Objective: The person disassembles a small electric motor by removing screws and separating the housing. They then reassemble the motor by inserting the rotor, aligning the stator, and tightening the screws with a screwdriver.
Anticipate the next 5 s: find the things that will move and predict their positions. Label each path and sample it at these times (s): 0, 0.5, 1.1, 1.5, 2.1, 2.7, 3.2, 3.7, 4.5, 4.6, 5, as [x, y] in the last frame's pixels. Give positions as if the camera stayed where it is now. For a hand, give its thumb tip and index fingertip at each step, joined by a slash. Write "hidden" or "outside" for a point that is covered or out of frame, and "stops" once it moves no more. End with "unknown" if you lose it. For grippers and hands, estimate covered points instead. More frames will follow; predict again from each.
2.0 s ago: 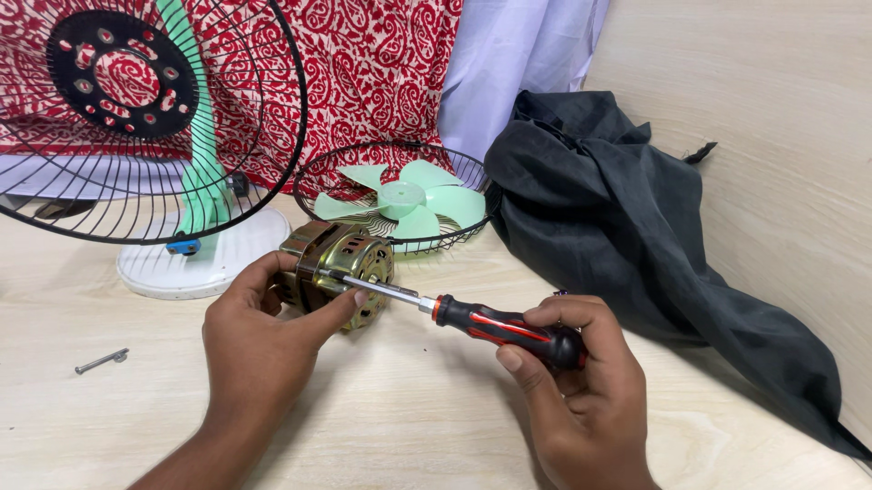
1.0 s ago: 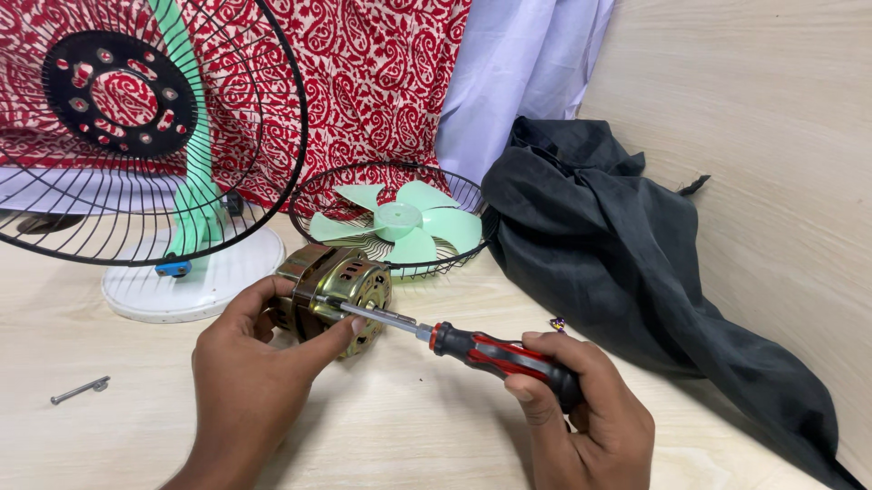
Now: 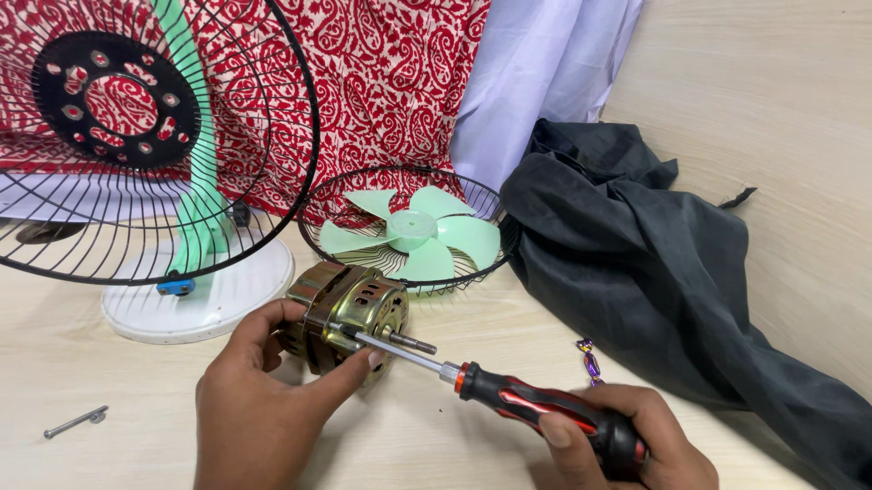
red and black screwdriver: [501, 393] [510, 381] [507, 379] [504, 375] [510, 371] [508, 373] [514, 375] [510, 376] stops
brass-coloured electric motor: [347, 317] [355, 321] [357, 330] stops
left hand: [372, 351]/[311, 320] [354, 347]/[318, 319] [305, 334]/[313, 316] [306, 334]/[318, 312] [311, 336]/[318, 314] [309, 336]/[318, 315] [315, 335]/[321, 313] [311, 334]/[321, 312] stops
right hand: [556, 422]/[586, 414] [553, 416]/[600, 380] [571, 410]/[579, 390] [567, 424]/[579, 378] [576, 411]/[589, 371] [588, 395]/[590, 367] [587, 405]/[605, 384] [593, 400]/[596, 388] [578, 389]/[600, 370] [581, 397]/[596, 381] [573, 424]/[610, 384]

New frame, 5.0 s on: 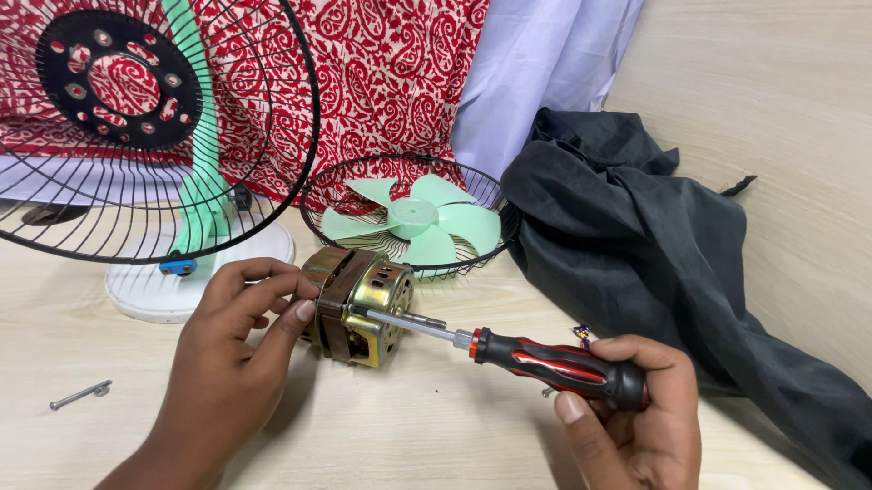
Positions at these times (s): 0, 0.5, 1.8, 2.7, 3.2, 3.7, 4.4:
right hand: [569, 392]/[606, 354] [577, 372]/[594, 371] [582, 362]/[598, 370] [575, 378]/[591, 346] [576, 370]/[583, 355] [574, 389]/[600, 349] [577, 366]/[586, 356]

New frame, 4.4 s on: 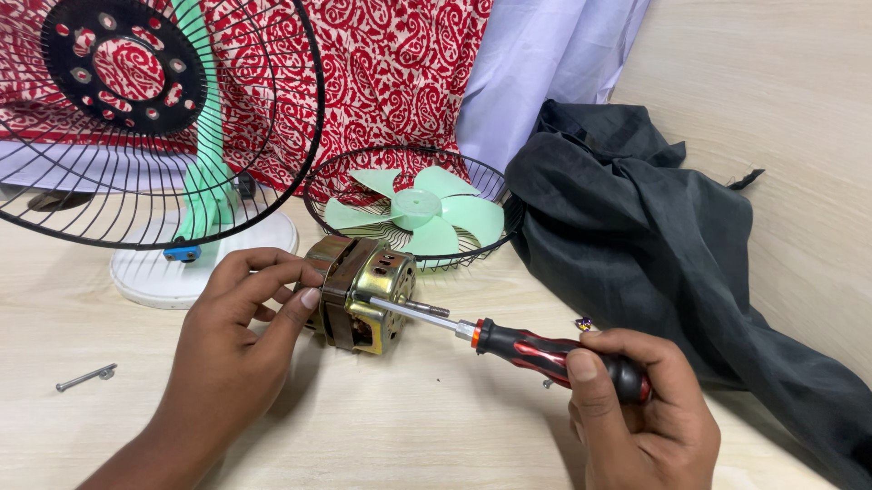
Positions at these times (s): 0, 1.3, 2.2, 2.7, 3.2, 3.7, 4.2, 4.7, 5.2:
red and black screwdriver: [508, 343] [508, 345] [508, 338] [506, 343] [506, 344] [502, 345] [496, 346] [490, 375] [473, 387]
left hand: [315, 301]/[321, 277] [314, 301]/[320, 278] [313, 295]/[317, 277] [313, 297]/[317, 280] [310, 298]/[314, 281] [307, 296]/[314, 278] [343, 315]/[306, 278] [383, 330]/[314, 280] [377, 330]/[304, 277]
right hand: [581, 358]/[591, 348] [578, 359]/[591, 361] [579, 370]/[602, 355] [559, 379]/[597, 345] [573, 356]/[590, 355] [551, 380]/[589, 343] [546, 384]/[580, 358] [522, 404]/[552, 375] [490, 435]/[525, 399]

